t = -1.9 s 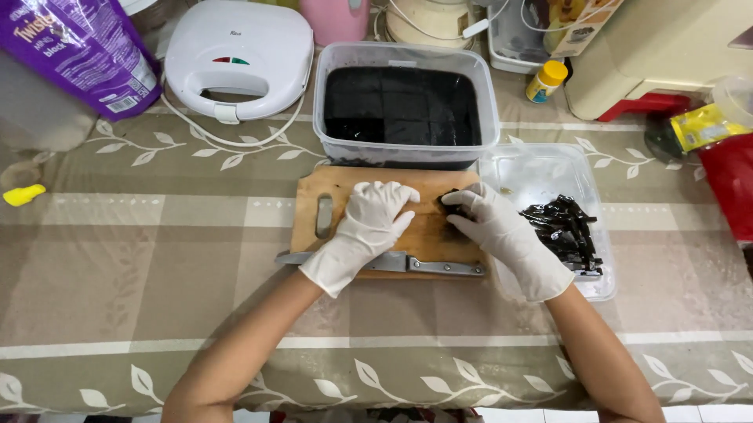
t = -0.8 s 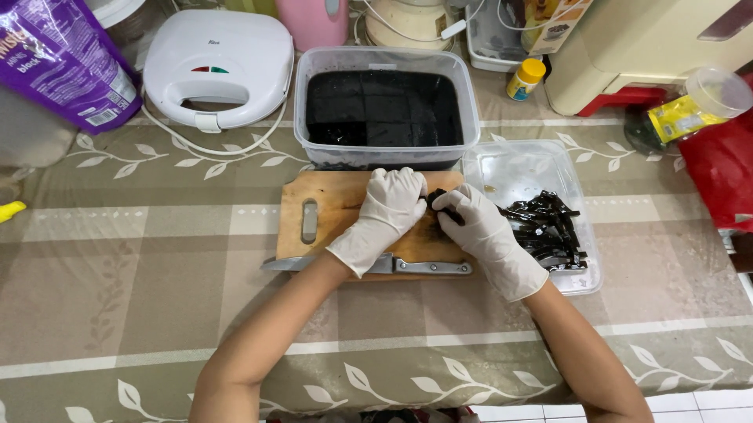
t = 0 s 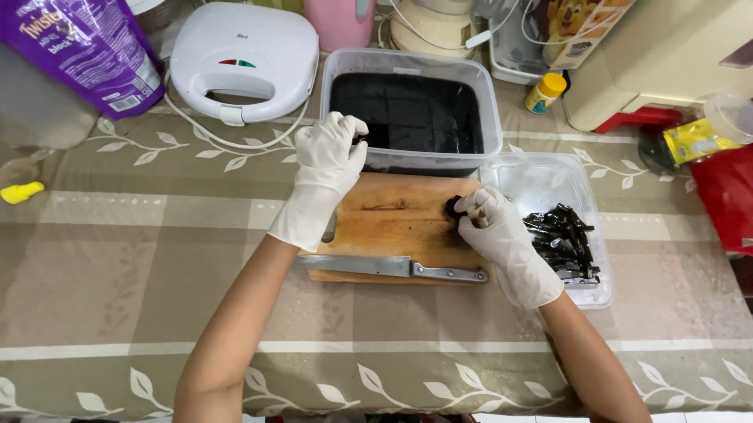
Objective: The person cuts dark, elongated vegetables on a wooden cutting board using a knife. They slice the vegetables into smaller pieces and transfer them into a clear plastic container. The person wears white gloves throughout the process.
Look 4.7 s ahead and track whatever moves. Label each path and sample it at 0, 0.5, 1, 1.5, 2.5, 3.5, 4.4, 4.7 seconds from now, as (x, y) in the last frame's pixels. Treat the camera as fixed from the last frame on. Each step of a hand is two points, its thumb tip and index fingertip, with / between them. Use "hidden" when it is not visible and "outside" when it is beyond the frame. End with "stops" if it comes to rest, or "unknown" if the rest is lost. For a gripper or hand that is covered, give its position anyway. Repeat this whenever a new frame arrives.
left hand: (363, 148)/(361, 133) (352, 210)/(349, 196) (358, 212)/(352, 203) (413, 221)/(414, 208) (445, 199)/(447, 182) (376, 196)/(372, 185) (364, 219)/(371, 226) (374, 227)/(378, 223)
right hand: (463, 221)/(458, 209) (385, 149)/(384, 135) (380, 142)/(369, 127) (475, 208)/(468, 197) (464, 216)/(467, 204) (464, 212)/(464, 201) (377, 140)/(367, 133) (422, 170)/(417, 159)

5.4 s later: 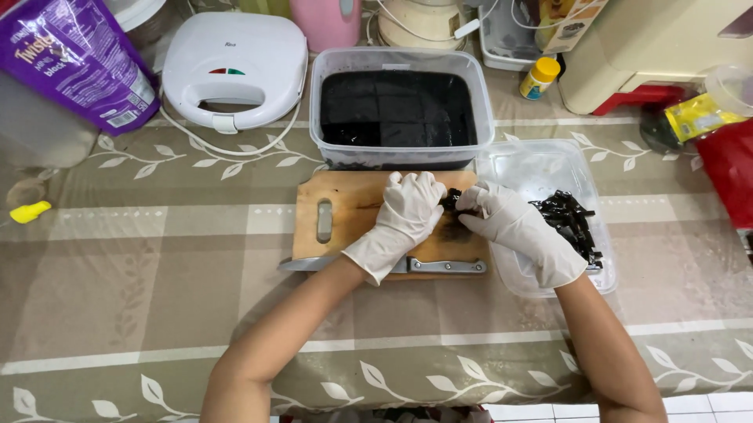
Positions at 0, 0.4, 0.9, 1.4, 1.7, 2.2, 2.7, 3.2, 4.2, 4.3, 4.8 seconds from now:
pinch of chopped dark pieces: hidden (447, 199) (360, 139) hidden hidden hidden hidden hidden hidden hidden hidden
pinch of chopped dark pieces: hidden hidden hidden hidden hidden hidden hidden (446, 199) (356, 138) (352, 138) hidden
left hand: (437, 209)/(433, 196) (437, 202)/(433, 194) (368, 145)/(361, 134) (367, 189)/(360, 168) (368, 231)/(366, 224) (361, 227)/(359, 223) (410, 220)/(408, 213) (443, 207)/(435, 192) (365, 143)/(356, 132) (363, 142)/(352, 134) (365, 225)/(364, 214)
right hand: (461, 221)/(461, 206) (461, 218)/(461, 207) (464, 217)/(462, 206) (427, 183)/(429, 173) (379, 146)/(378, 134) (394, 147)/(386, 133) (462, 199)/(462, 187) (456, 201)/(456, 188) (461, 202)/(465, 192) (462, 200)/(465, 190) (443, 180)/(443, 173)

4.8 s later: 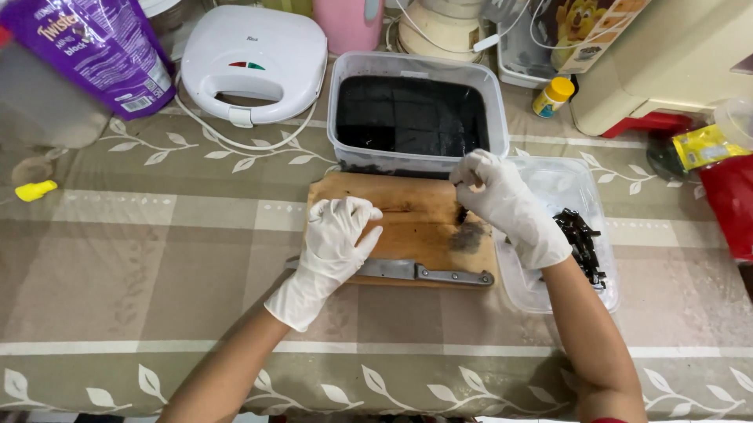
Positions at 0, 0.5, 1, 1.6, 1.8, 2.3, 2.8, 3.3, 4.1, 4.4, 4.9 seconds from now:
pinch of chopped dark pieces: hidden hidden hidden hidden (460, 218) (449, 211) (374, 136) hidden hidden hidden hidden
left hand: (377, 228)/(377, 216) (371, 227)/(373, 221) (387, 230)/(388, 223) (460, 231)/(451, 213) (461, 228)/(451, 214) (448, 217)/(441, 210) (379, 141)/(372, 134) (375, 205)/(372, 196) (361, 218)/(360, 216) (376, 223)/(374, 217) (446, 216)/(442, 205)
right hand: (458, 189)/(459, 182) (380, 145)/(370, 136) (463, 191)/(451, 185) (467, 223)/(466, 209) (468, 226)/(471, 215) (479, 229)/(479, 221) (478, 231)/(475, 221) (468, 213)/(462, 202) (396, 141)/(386, 133) (462, 191)/(456, 181) (470, 213)/(477, 207)

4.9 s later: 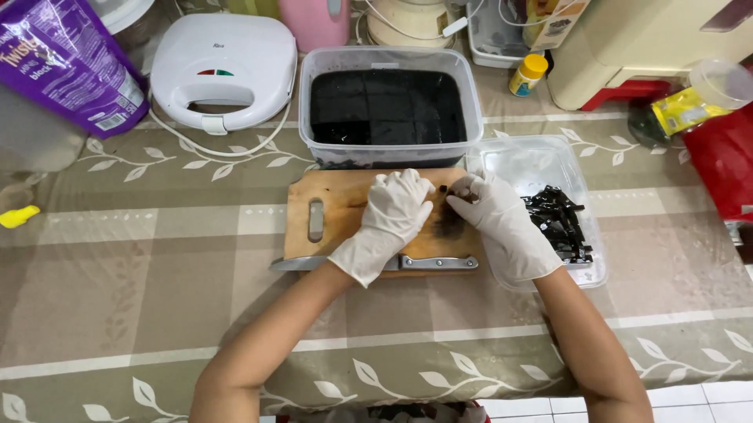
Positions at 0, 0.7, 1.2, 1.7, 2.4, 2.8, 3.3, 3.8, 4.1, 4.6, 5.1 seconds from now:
left hand: (429, 205)/(423, 194) (428, 188)/(425, 181) (357, 143)/(348, 133) (336, 220)/(334, 218) (468, 243)/(454, 233) (553, 284)/(539, 277) (574, 208)/(565, 203) (545, 195)/(552, 184) (565, 184)/(560, 185) (561, 186)/(555, 185) (393, 205)/(384, 192)
right hand: (452, 199)/(458, 192) (452, 200)/(454, 191) (439, 202)/(439, 191) (364, 142)/(357, 129) (453, 159)/(480, 116) (558, 203)/(576, 150) (585, 210)/(590, 200) (565, 219)/(573, 212) (569, 217)/(576, 213) (562, 203)/(570, 194) (418, 211)/(415, 198)

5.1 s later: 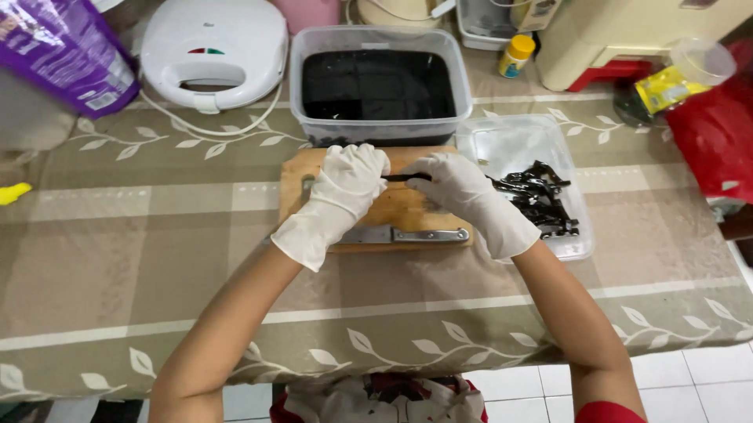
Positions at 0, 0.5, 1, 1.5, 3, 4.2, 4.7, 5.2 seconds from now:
steel kitchen knife: (369, 235) (369, 235) (369, 235) (364, 235) (396, 218) (395, 224) (394, 226) (388, 224)
long dark vegetable strip: (404, 177) (358, 194) stops
left hand: (387, 183)/(377, 171) (345, 209)/(336, 198) (341, 212)/(329, 203) (318, 191)/(301, 181) (372, 195)/(362, 186) (367, 194)/(360, 187) stops
right hand: (411, 187)/(408, 175) (374, 195)/(373, 188) (379, 192)/(375, 183) (403, 250)/(392, 218) (423, 261)/(416, 225) (422, 267)/(416, 230) (421, 272)/(415, 234) (414, 265)/(408, 229)

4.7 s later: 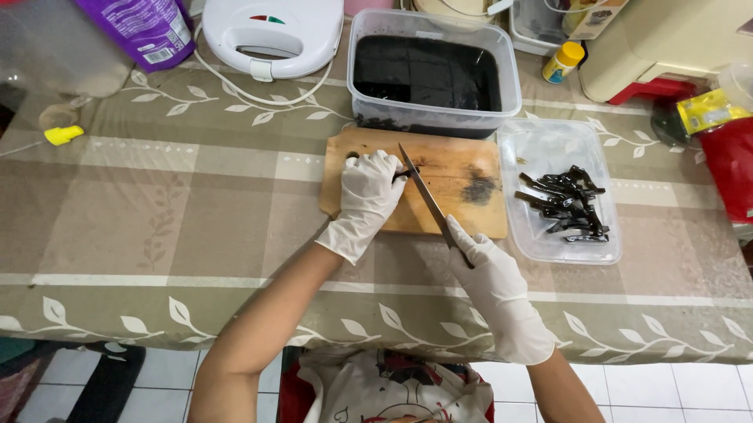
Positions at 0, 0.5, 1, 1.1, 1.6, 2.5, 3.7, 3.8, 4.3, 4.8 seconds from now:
steel kitchen knife: (434, 208) (428, 206) (434, 214) (434, 214) (426, 214) (427, 216) (426, 220) (423, 220) (415, 222) (417, 224)
left hand: (401, 180)/(395, 170) (400, 177)/(396, 169) (397, 181)/(391, 173) (396, 182)/(390, 173) (395, 182)/(389, 173) (391, 185)/(384, 176) (385, 188)/(379, 179) stops
right hand: (452, 257)/(450, 220) (446, 249)/(444, 214) (453, 263)/(450, 226) (453, 262)/(450, 226) (445, 261)/(442, 225) (445, 264)/(443, 228) (444, 268)/(441, 229) (442, 268)/(440, 229) (435, 270)/(431, 231) (436, 272)/(434, 234)

